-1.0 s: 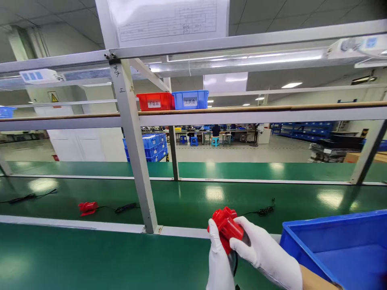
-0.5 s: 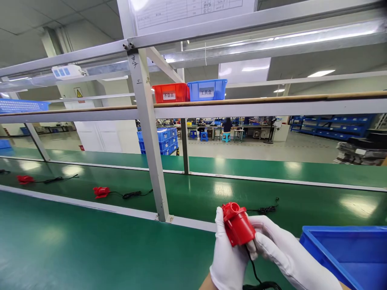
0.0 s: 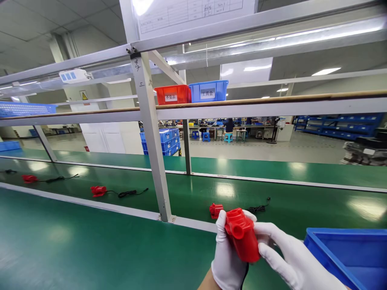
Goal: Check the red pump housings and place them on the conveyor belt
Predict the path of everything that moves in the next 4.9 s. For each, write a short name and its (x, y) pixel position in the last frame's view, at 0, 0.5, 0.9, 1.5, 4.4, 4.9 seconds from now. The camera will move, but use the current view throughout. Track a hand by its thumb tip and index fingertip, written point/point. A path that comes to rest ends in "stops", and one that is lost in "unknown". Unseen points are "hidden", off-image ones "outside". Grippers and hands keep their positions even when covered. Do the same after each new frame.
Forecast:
red pump housing with black cord: (242, 234) (251, 230) (255, 239) (263, 210) (293, 232) (293, 232)
left hand: (221, 210)/(246, 217) (249, 240)/(238, 208) (247, 244)/(252, 242) (251, 230)/(254, 210) unknown
right hand: (257, 247)/(247, 234) (275, 230)/(266, 242) (268, 251)/(263, 253) (277, 198)/(284, 226) unknown

